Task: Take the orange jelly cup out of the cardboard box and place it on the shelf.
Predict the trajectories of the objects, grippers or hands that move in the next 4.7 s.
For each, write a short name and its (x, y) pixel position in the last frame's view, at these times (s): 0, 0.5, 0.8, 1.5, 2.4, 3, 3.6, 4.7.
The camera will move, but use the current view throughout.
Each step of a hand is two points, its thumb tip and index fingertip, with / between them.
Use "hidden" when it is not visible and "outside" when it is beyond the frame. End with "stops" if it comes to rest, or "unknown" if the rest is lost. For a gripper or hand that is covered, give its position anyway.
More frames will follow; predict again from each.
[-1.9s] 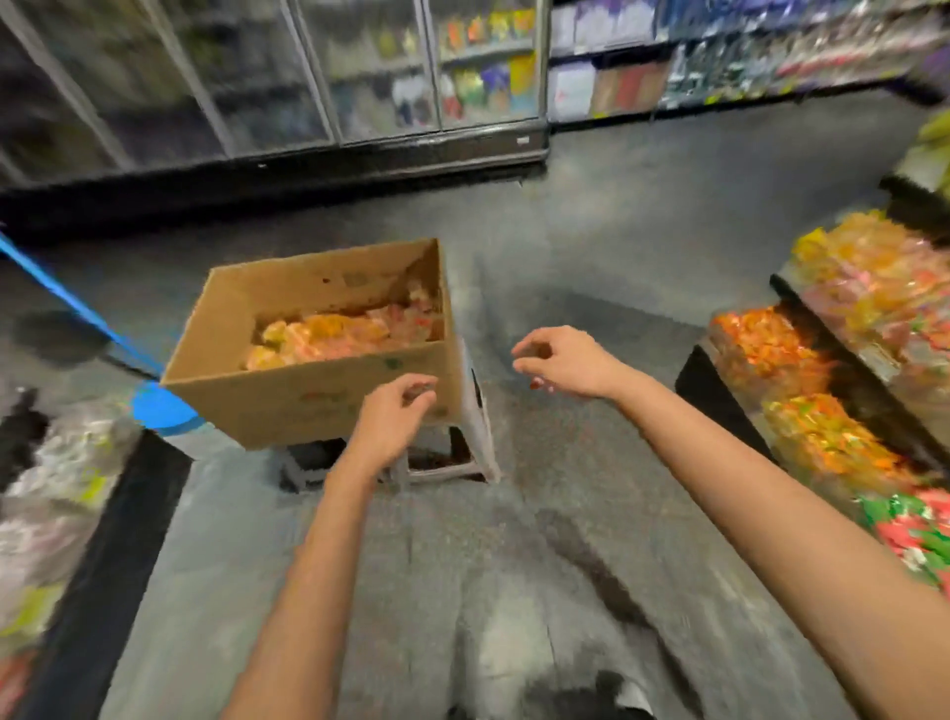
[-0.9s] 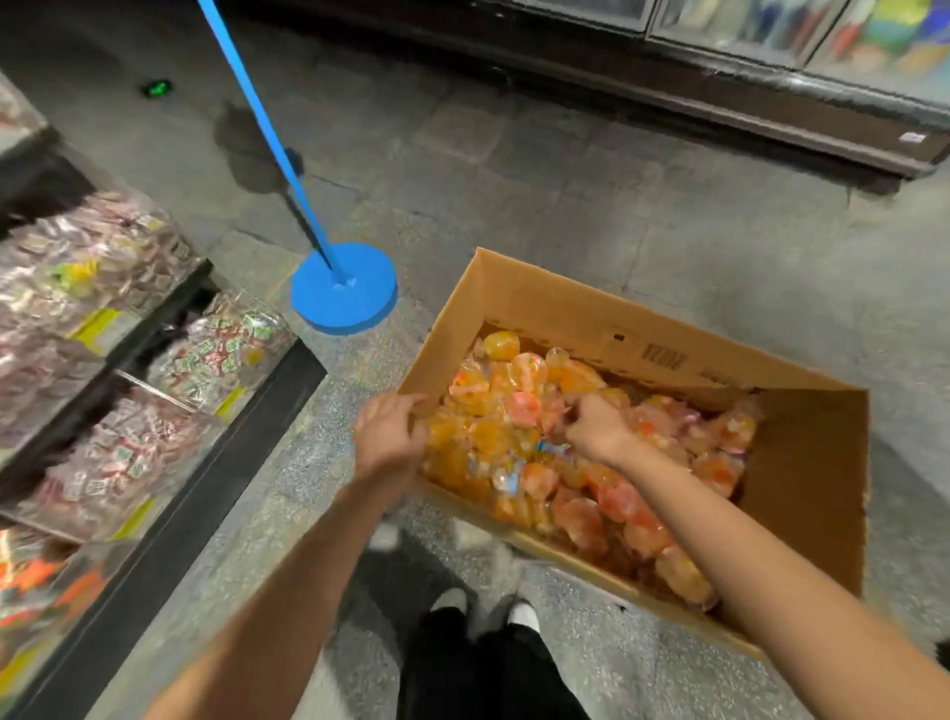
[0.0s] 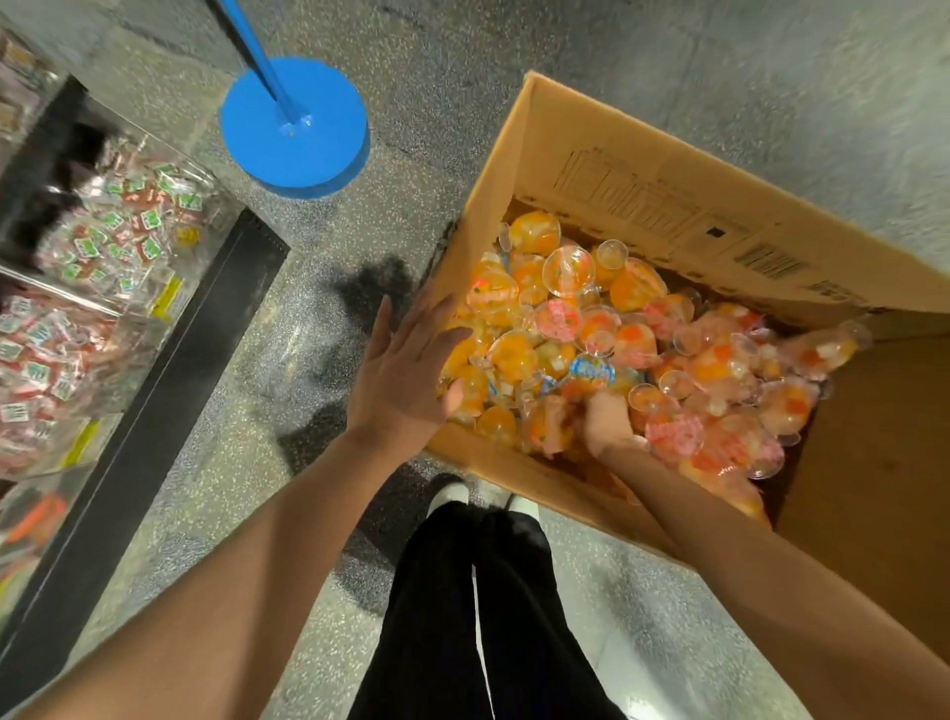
orange jelly cup: (552, 425) (482, 387) (472, 368) (477, 371) outside outside outside outside
orange jelly cup: hidden hidden hidden (508, 421) outside outside outside outside
left hand: (464, 377)/(459, 330) (475, 407)/(482, 340) (484, 400)/(462, 340) (469, 400)/(470, 332) outside outside outside outside
right hand: (585, 417)/(571, 419) (530, 377)/(508, 353) (539, 423)/(507, 394) (524, 407)/(515, 399) outside outside outside outside

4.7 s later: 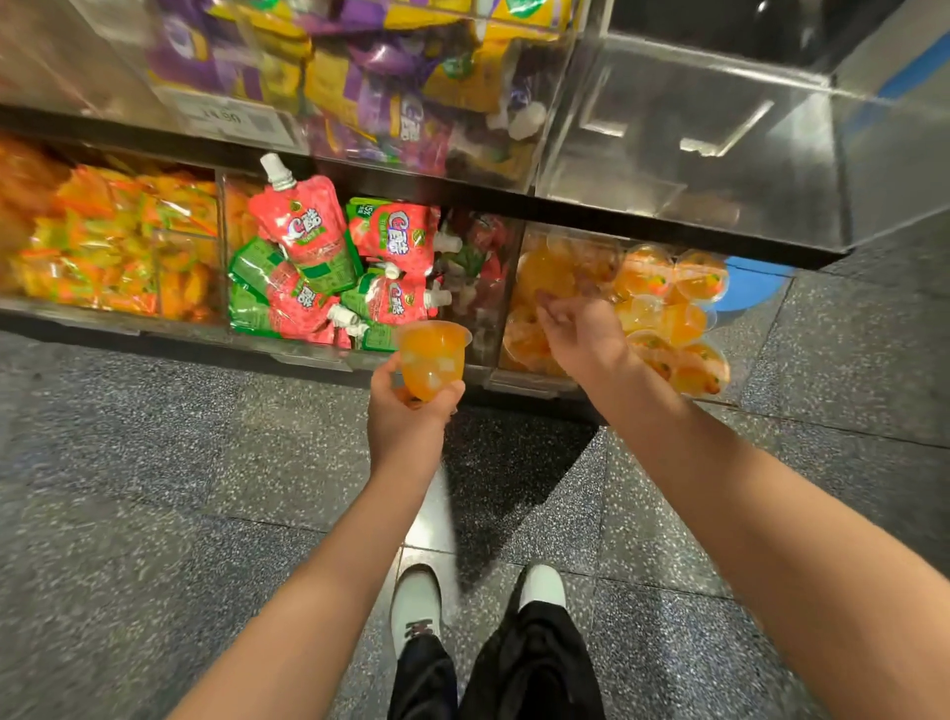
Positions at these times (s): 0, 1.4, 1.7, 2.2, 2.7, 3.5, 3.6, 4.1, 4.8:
orange jelly cup: (432, 358) (543, 335) (543, 335) (543, 335) hidden hidden hidden hidden hidden
orange jelly cup: (546, 278) (602, 288) (604, 271) (618, 258) hidden hidden hidden hidden hidden
left hand: (459, 383)/(415, 352) (491, 315)/(504, 299) (472, 333)/(472, 312) (454, 331)/(446, 305) unknown
right hand: (554, 314)/(557, 291) (608, 271)/(594, 289) (646, 277)/(604, 277) (580, 305)/(558, 315) unknown

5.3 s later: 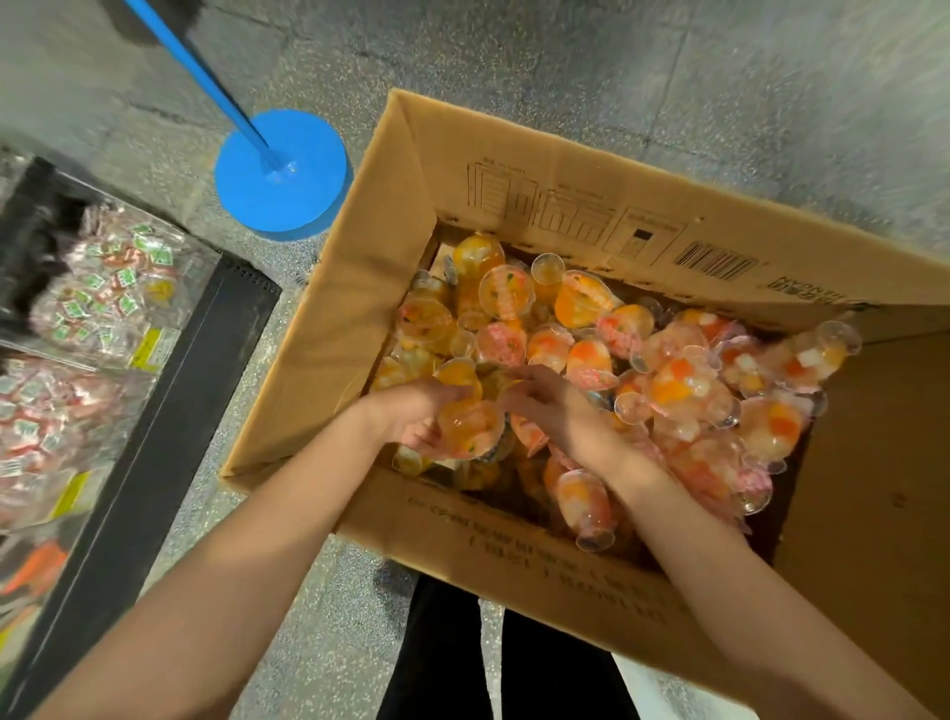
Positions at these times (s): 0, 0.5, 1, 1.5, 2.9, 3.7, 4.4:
orange jelly cup: (469, 428) (548, 405) (609, 414) outside hidden outside outside
orange jelly cup: (457, 377) (459, 385) (462, 387) (715, 434) hidden outside outside
left hand: (472, 389)/(460, 416) (473, 375)/(480, 404) (489, 386)/(460, 396) (760, 518)/(675, 395) unknown
right hand: (497, 399)/(500, 381) (536, 409)/(547, 373) (592, 426)/(593, 397) outside unknown

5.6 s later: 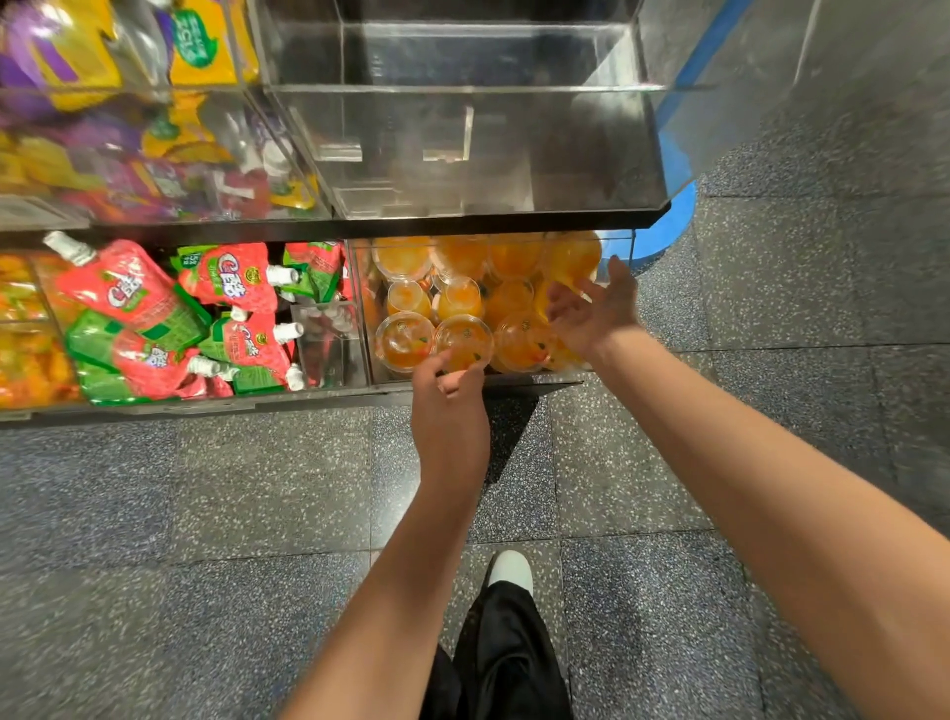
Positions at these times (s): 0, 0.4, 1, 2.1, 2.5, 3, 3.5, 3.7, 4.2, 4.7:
left hand: (475, 368)/(458, 350) (475, 354)/(457, 330) outside unknown
right hand: (595, 259)/(562, 262) (587, 274)/(584, 256) (12, 571)/outside unknown

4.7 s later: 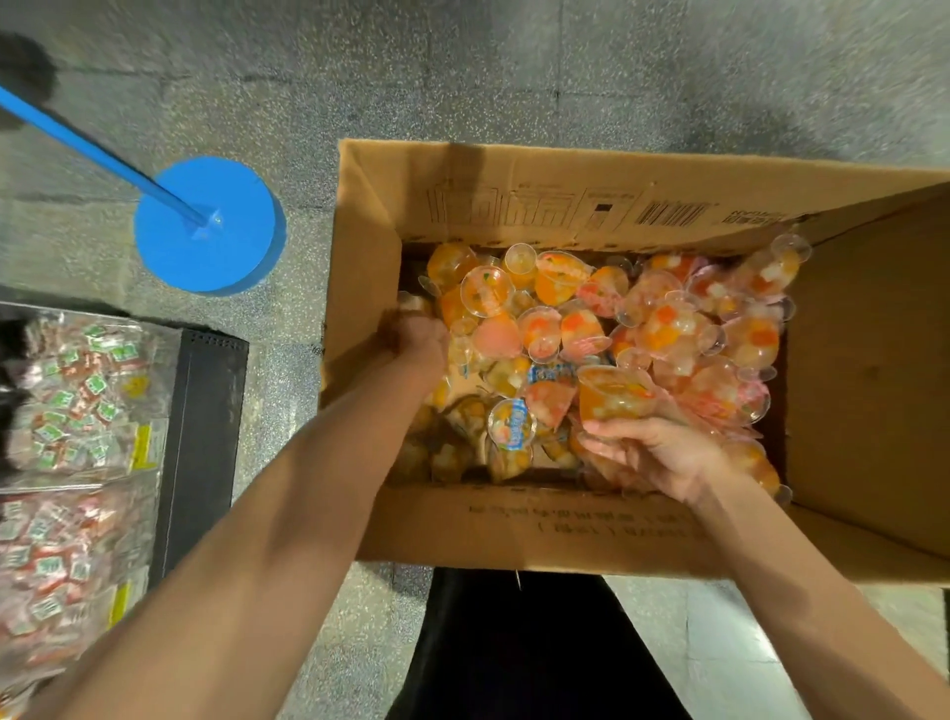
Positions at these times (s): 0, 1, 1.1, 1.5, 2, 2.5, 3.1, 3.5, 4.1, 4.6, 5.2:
orange jelly cup: (615, 398) outside outside outside outside outside outside outside outside outside outside
orange jelly cup: (414, 316) outside outside outside outside outside outside outside outside outside outside
left hand: (419, 355)/(417, 345) outside outside outside outside outside outside outside outside outside outside
right hand: (583, 436)/(582, 408) outside outside outside outside outside outside outside outside outside outside

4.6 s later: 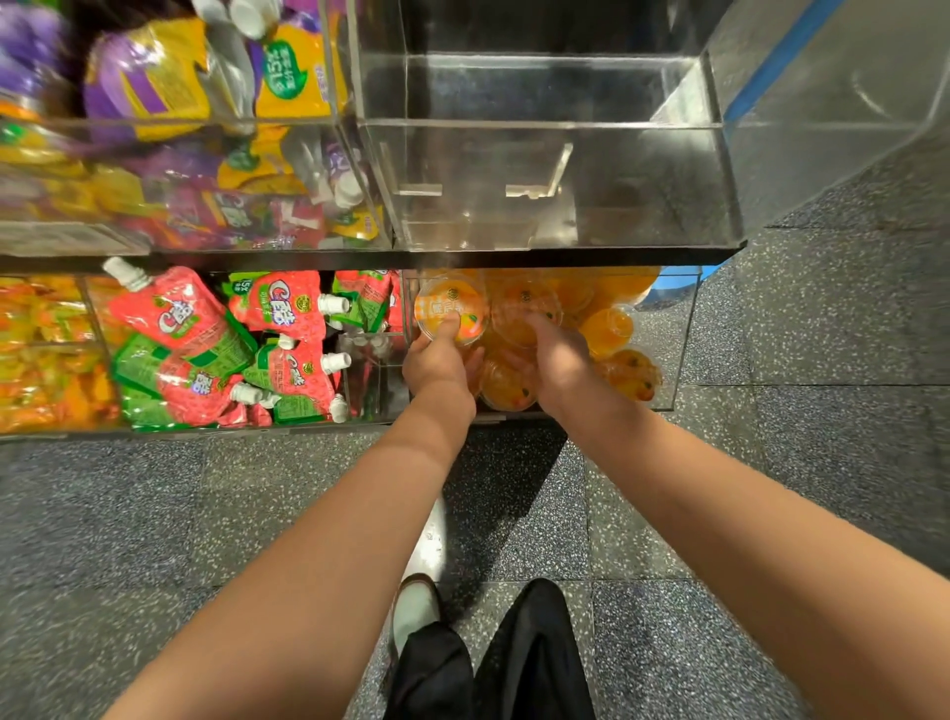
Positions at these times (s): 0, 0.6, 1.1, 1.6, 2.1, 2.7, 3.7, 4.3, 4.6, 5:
left hand: (460, 316)/(448, 330) (421, 385)/(426, 387) unknown
right hand: (511, 313)/(515, 323) (520, 381)/(517, 389) unknown

